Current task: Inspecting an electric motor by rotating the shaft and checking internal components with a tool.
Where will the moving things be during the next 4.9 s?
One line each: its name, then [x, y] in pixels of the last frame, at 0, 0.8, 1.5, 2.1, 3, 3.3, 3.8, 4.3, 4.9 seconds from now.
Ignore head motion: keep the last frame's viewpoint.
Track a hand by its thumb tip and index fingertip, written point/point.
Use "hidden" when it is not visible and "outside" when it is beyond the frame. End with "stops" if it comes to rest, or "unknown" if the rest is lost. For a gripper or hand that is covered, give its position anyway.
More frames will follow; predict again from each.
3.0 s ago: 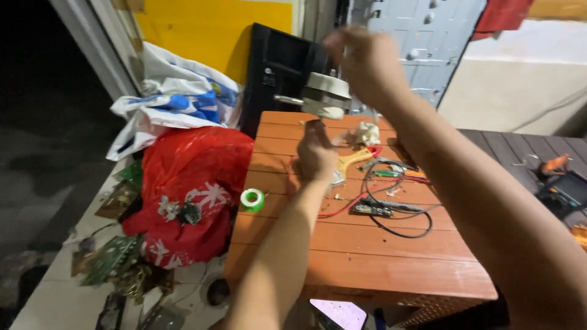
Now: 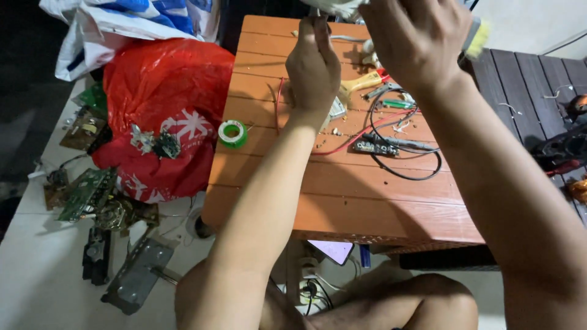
white electric motor with cord: [332, 6] outside outside outside outside outside outside outside outside
orange-handled paintbrush: hidden hidden [530, 76] outside outside outside outside outside [396, 85]
left hand: [322, 28]/[325, 26] [335, 35]/[336, 24] [306, 18]/[315, 24] [318, 32]/[322, 33] [306, 28]/[312, 24] [300, 23]/[308, 26] [300, 22]/[309, 24] [325, 34]/[328, 36] [313, 20]/[321, 29]

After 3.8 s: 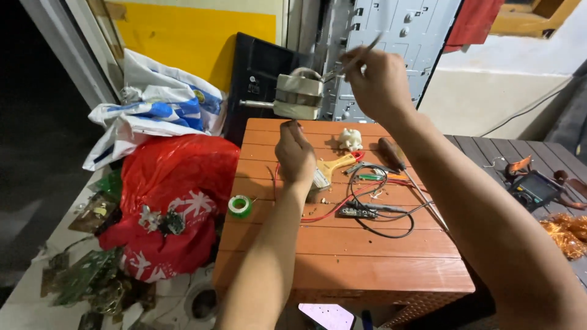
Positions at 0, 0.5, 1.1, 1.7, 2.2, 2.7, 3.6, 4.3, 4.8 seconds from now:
white electric motor with cord: [298, 97] [317, 87] [311, 98] [313, 85] [295, 98] [322, 90] [299, 97] [282, 97] [289, 93]
orange-handled paintbrush: [360, 55] [378, 112] [365, 168] [360, 111] [354, 110] [348, 109] hidden [452, 151] [384, 108]
left hand: [292, 127]/[299, 128] [311, 134]/[313, 135] [302, 126]/[308, 131] [313, 126]/[314, 128] [291, 123]/[301, 128] [300, 130]/[303, 124] [294, 124]/[303, 130] [284, 122]/[293, 126] [291, 126]/[299, 128]
right hand: [353, 60]/[347, 66] [296, 107]/[289, 104] [358, 90]/[356, 76] [282, 105]/[271, 105] [388, 71]/[380, 62] [274, 95]/[273, 103] [354, 57]/[355, 61] [386, 113]/[379, 111] [289, 102]/[295, 101]

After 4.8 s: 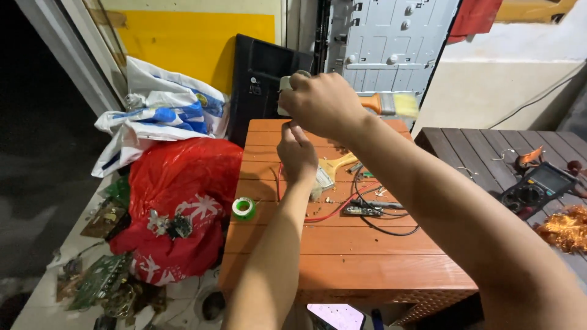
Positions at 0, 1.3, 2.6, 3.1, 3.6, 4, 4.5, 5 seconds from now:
white electric motor with cord: [288, 93] [286, 92] [312, 100] [309, 108] [356, 126] [324, 117] [323, 116] [335, 110]
orange-handled paintbrush: [383, 104] [371, 98] [417, 82] [363, 111] [420, 122] [384, 136] [381, 153] [394, 143]
left hand: [292, 125]/[299, 127] [287, 123]/[295, 126] [307, 127]/[312, 133] [300, 131]/[310, 133] [335, 124]/[329, 153] [295, 118]/[315, 146] [304, 120]/[320, 147] [345, 134]/[328, 136]
right hand: [287, 101]/[294, 100] [295, 112]/[284, 106] [413, 110]/[414, 96] [361, 134]/[361, 133] [388, 125]/[395, 118] [372, 135]/[378, 132] [364, 136]/[366, 127] [377, 134]/[385, 121]

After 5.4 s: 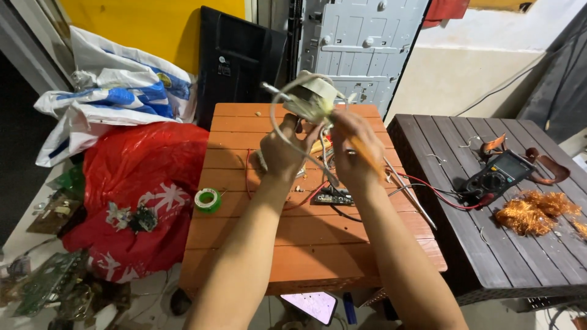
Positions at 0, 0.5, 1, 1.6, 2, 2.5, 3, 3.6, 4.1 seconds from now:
white electric motor with cord: [312, 96] [307, 115] [315, 99] [310, 140] [308, 131] [305, 119] [302, 107] [312, 114] [289, 94]
orange-handled paintbrush: [349, 138] [347, 133] [345, 138] [335, 148] [339, 139] [344, 126] [350, 112] [342, 116] [366, 109]
left hand: [319, 127]/[297, 127] [298, 130]/[292, 138] [290, 108]/[306, 133] [299, 137]/[294, 127] [305, 149]/[296, 143] [319, 141]/[300, 140] [319, 127]/[285, 98] [319, 134]/[304, 108] [287, 95]/[274, 93]
right hand: [332, 125]/[336, 112] [326, 127]/[327, 114] [325, 131]/[323, 115] [354, 130]/[357, 132] [347, 142]/[350, 144] [333, 133]/[339, 135] [337, 114]/[338, 109] [328, 116]/[329, 118] [346, 106]/[347, 99]

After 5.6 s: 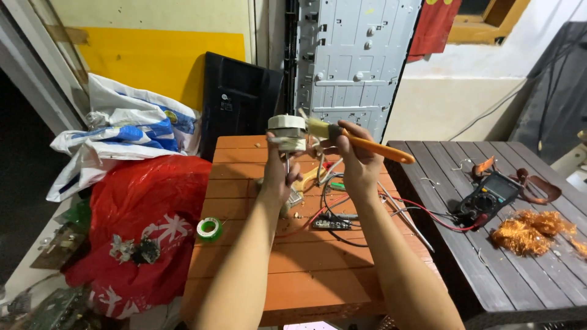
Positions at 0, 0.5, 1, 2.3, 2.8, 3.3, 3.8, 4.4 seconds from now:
white electric motor with cord: [287, 133] [281, 132] [267, 131] [266, 144] [266, 146] [268, 137] [267, 139] [262, 145]
orange-handled paintbrush: [358, 142] [360, 138] [316, 150] [327, 119] [310, 119] [311, 100] [315, 106] [333, 146]
left hand: [268, 132]/[294, 140] [305, 135]/[271, 123] [234, 126]/[265, 124] [243, 134]/[259, 134] [243, 132]/[252, 131] [242, 127]/[257, 126] [258, 122]/[251, 130] [247, 130]/[248, 137]
right hand: [339, 137]/[339, 124] [341, 143]/[337, 138] [305, 161]/[305, 173] [321, 140]/[325, 115] [305, 149]/[314, 141] [333, 144]/[335, 133] [334, 147]/[337, 149] [331, 178]/[336, 172]

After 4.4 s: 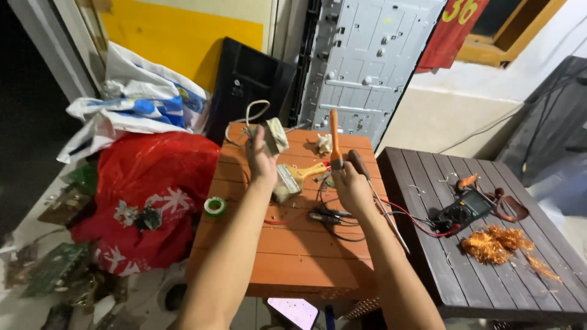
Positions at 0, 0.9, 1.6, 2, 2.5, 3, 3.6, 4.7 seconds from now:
white electric motor with cord: [271, 137] [276, 145] [277, 146] [276, 146] [274, 143] [275, 147] [279, 146] [296, 143]
orange-handled paintbrush: [336, 147] [327, 169] stops
long screwdriver with brown handle: [375, 194] [375, 190] [392, 153] [490, 127] [347, 157] [332, 168] [357, 173] [347, 198]
left hand: [259, 121]/[258, 127] [265, 127]/[266, 135] [256, 131]/[268, 133] [254, 132]/[268, 133] [251, 129]/[265, 130] [255, 132]/[268, 135] [271, 130]/[274, 133] [268, 122]/[297, 126]
right hand: [329, 175]/[334, 169] [378, 205]/[389, 207] [394, 177]/[388, 175] [450, 151]/[448, 136] [355, 193]/[352, 166] [341, 195]/[334, 177] [363, 195]/[358, 176] [323, 143]/[327, 142]

